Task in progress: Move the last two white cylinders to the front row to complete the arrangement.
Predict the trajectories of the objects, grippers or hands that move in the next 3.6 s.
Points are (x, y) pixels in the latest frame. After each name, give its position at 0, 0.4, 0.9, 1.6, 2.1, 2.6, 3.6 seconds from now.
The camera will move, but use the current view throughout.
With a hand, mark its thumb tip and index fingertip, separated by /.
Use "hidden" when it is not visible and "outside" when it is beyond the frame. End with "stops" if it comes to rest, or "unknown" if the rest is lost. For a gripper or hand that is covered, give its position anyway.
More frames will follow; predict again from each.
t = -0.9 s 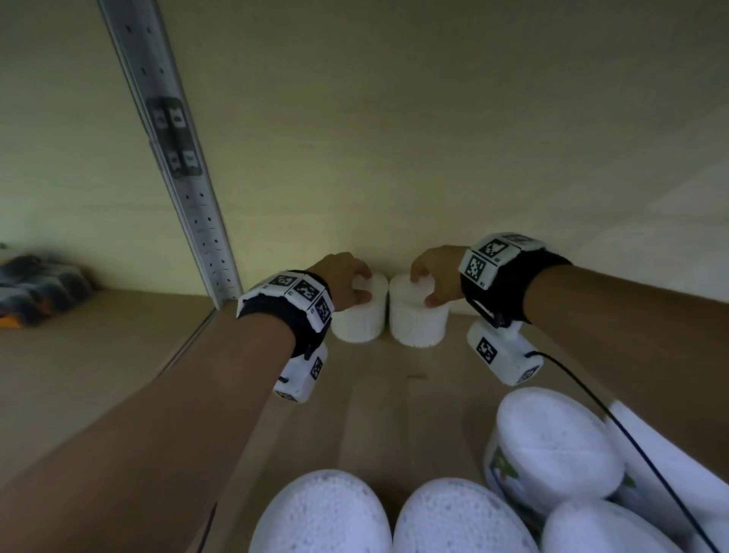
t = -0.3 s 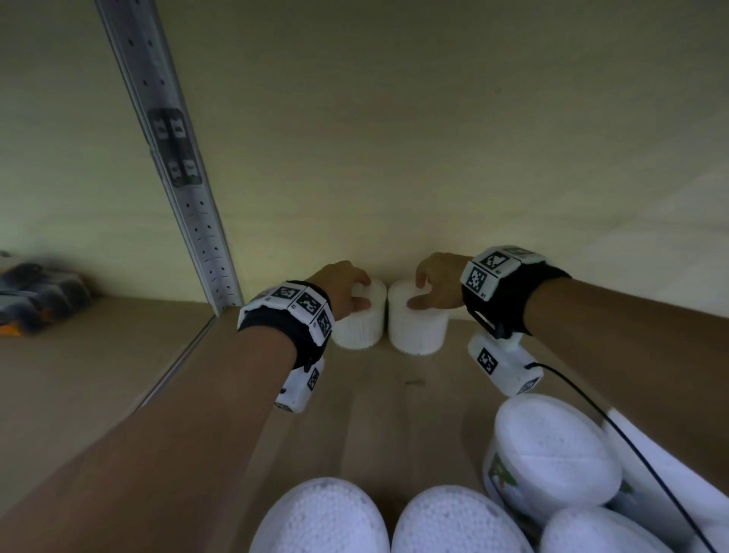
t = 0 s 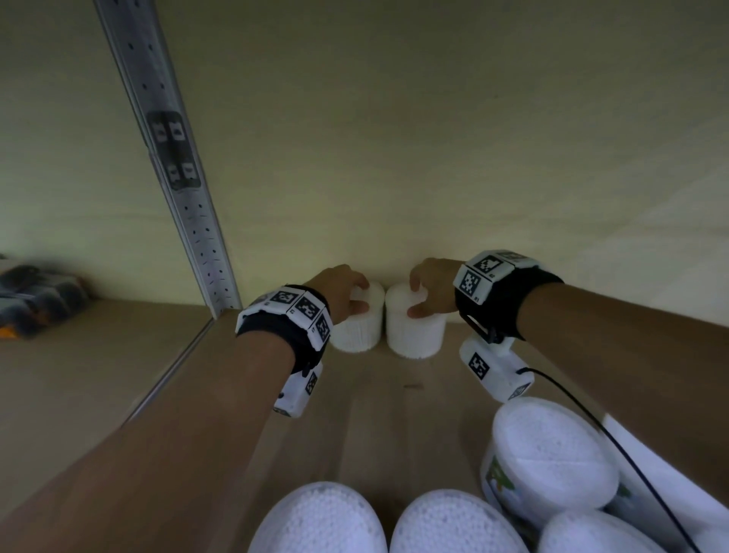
left hand: (366, 304)/(364, 282) (367, 305)/(365, 283) (367, 305)/(364, 283) (367, 304)/(364, 283) (366, 305)/(366, 284) (339, 297)/(371, 290) (361, 292)/(355, 277)
right hand: (404, 307)/(420, 287) (419, 291)/(403, 283) (408, 306)/(421, 289) (389, 312)/(420, 295) (426, 312)/(407, 281) (425, 300)/(410, 281) (427, 287)/(422, 278)

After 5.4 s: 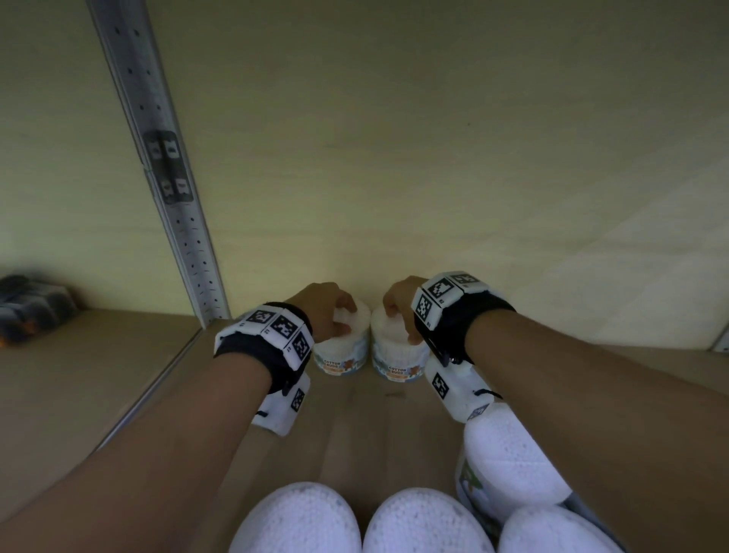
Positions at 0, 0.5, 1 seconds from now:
white cylindrical cotton swab tub: (342, 341) (333, 401) (330, 457)
white cylindrical cotton swab tub: (399, 345) (404, 389) (413, 456)
left hand: (349, 326)/(352, 306) (346, 389)/(350, 359) (340, 451)/(345, 407)

